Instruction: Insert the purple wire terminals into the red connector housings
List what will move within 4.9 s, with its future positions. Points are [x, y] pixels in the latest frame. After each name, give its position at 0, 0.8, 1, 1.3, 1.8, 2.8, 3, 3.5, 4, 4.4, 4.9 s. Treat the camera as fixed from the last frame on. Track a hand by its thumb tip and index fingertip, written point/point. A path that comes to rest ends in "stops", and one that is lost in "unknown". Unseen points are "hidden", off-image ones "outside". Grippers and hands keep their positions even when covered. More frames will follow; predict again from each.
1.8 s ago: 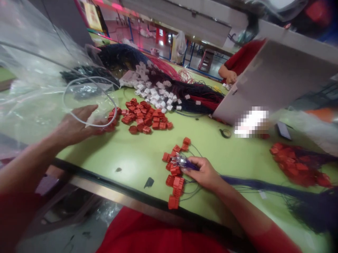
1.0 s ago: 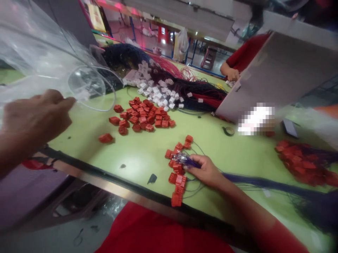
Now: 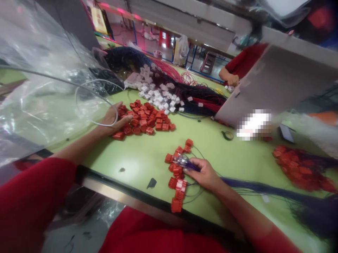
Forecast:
purple wire bundle with metal terminals: [191, 166] [195, 160] [196, 157] [195, 156] [198, 156] [197, 157] [199, 156] [199, 160] [199, 160] [196, 163] [198, 158]
pile of loose red connector housings: [144, 119] [148, 128] [149, 132] [155, 131] [161, 130] stops
red connector housing: hidden hidden hidden hidden hidden [163, 146] [162, 146] [178, 161] [179, 163] [182, 169] [177, 178]
left hand: [133, 116]/[126, 106] [148, 105]/[150, 108] [132, 111]/[137, 108] [138, 150]/[131, 125] [184, 169]/[186, 171] [168, 149]/[162, 145] [165, 148]/[161, 145] [179, 166]/[180, 156] [180, 168]/[183, 159] [182, 172]/[186, 167] [160, 148]/[156, 141]
right hand: [183, 171]/[186, 172] [186, 165]/[187, 167] [189, 161]/[189, 162] [187, 160]/[188, 161] [192, 160]/[191, 162] [191, 161]/[192, 165] [190, 160]/[192, 164] [193, 165]/[194, 168] [191, 165]/[191, 168] [189, 169]/[190, 172] [191, 161]/[190, 165]

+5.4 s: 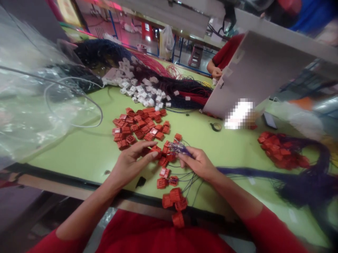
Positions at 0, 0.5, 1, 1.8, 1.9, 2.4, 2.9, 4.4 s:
red connector housing: [156, 151] [165, 158] [165, 159] [165, 163] [165, 163] hidden hidden hidden
red connector housing: hidden hidden hidden [147, 138] [148, 138] [158, 152] [166, 162] hidden
left hand: [157, 153]/[157, 144] [163, 159]/[163, 154] [167, 162]/[164, 156] [147, 142]/[153, 136] [146, 140]/[152, 136] [165, 158]/[163, 145] [172, 165]/[171, 158] [168, 159]/[165, 151]
right hand: [178, 155]/[180, 163] [179, 159]/[178, 159] [178, 162]/[178, 163] [179, 154]/[180, 159] [179, 154]/[181, 159] [178, 154]/[180, 156] [178, 157]/[177, 156] [181, 160]/[183, 161]

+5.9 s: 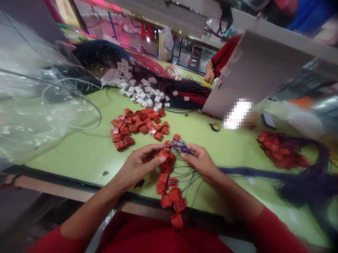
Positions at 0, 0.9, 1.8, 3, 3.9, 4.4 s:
purple wire bundle with metal terminals: [185, 149] [189, 153] [187, 156] [188, 148] [186, 152] [190, 146]
red connector housing: hidden [164, 153] [171, 160] hidden hidden hidden
red connector housing: hidden hidden hidden [164, 147] [168, 158] [162, 157]
left hand: [166, 159]/[167, 148] [164, 154]/[163, 149] [174, 164]/[171, 158] [166, 153]/[164, 144] [170, 161]/[175, 154] [161, 161]/[162, 149]
right hand: [179, 154]/[184, 157] [179, 158]/[180, 160] [177, 160]/[177, 161] [180, 152]/[183, 154] [181, 156]/[181, 159] [184, 150]/[185, 154]

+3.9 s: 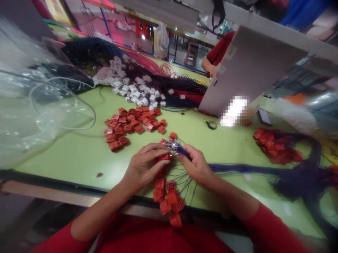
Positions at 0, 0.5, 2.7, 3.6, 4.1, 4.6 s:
purple wire bundle with metal terminals: [182, 151] [186, 145] [179, 152] stops
left hand: [166, 161]/[171, 153] [157, 161]/[157, 148] [236, 70]/[264, 4] [135, 67]/[109, 43] unknown

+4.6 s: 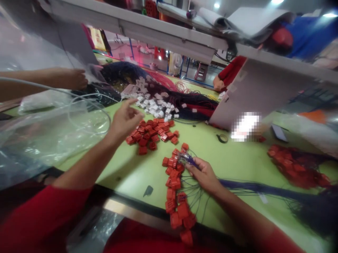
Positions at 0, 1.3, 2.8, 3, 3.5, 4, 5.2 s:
purple wire bundle with metal terminals: [191, 162] [194, 163] [196, 160] [195, 161] [197, 161] [195, 161] [198, 170]
red connector housing: hidden hidden [153, 146] [154, 147] [170, 165] [173, 169] [176, 176]
left hand: [143, 114]/[135, 103] [176, 170]/[176, 161] [158, 149]/[150, 147] [158, 147]/[154, 147] [174, 171]/[175, 160] [175, 175]/[179, 164] [178, 179]/[185, 169]
right hand: [186, 163]/[188, 169] [188, 168]/[186, 169] [189, 162]/[189, 169] [188, 163]/[191, 169] [188, 165]/[188, 165] [187, 165]/[186, 164] [188, 176]/[191, 177]

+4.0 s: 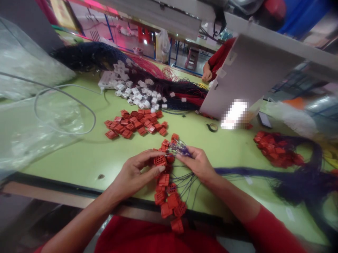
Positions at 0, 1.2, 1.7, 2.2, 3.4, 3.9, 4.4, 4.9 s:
purple wire bundle with metal terminals: [184, 151] [186, 160] [182, 161] [185, 147] [184, 151] [185, 150] [185, 158] [183, 160]
pile of loose red connector housings: [136, 124] [136, 124] [136, 124] [141, 123] [147, 121] stops
red connector housing: [160, 162] [163, 168] [164, 169] hidden hidden hidden hidden hidden
left hand: [163, 167]/[167, 156] [166, 171]/[173, 160] [167, 173]/[172, 169] [135, 134]/[122, 116] [165, 165]/[169, 153] [163, 158]/[166, 155] [166, 162]/[169, 157] [170, 166]/[170, 162]
right hand: [175, 156]/[175, 155] [177, 167]/[180, 167] [173, 167]/[174, 167] [178, 150]/[177, 156] [176, 157]/[178, 155] [179, 157]/[181, 158] [177, 164]/[180, 165] [176, 165]/[181, 166]

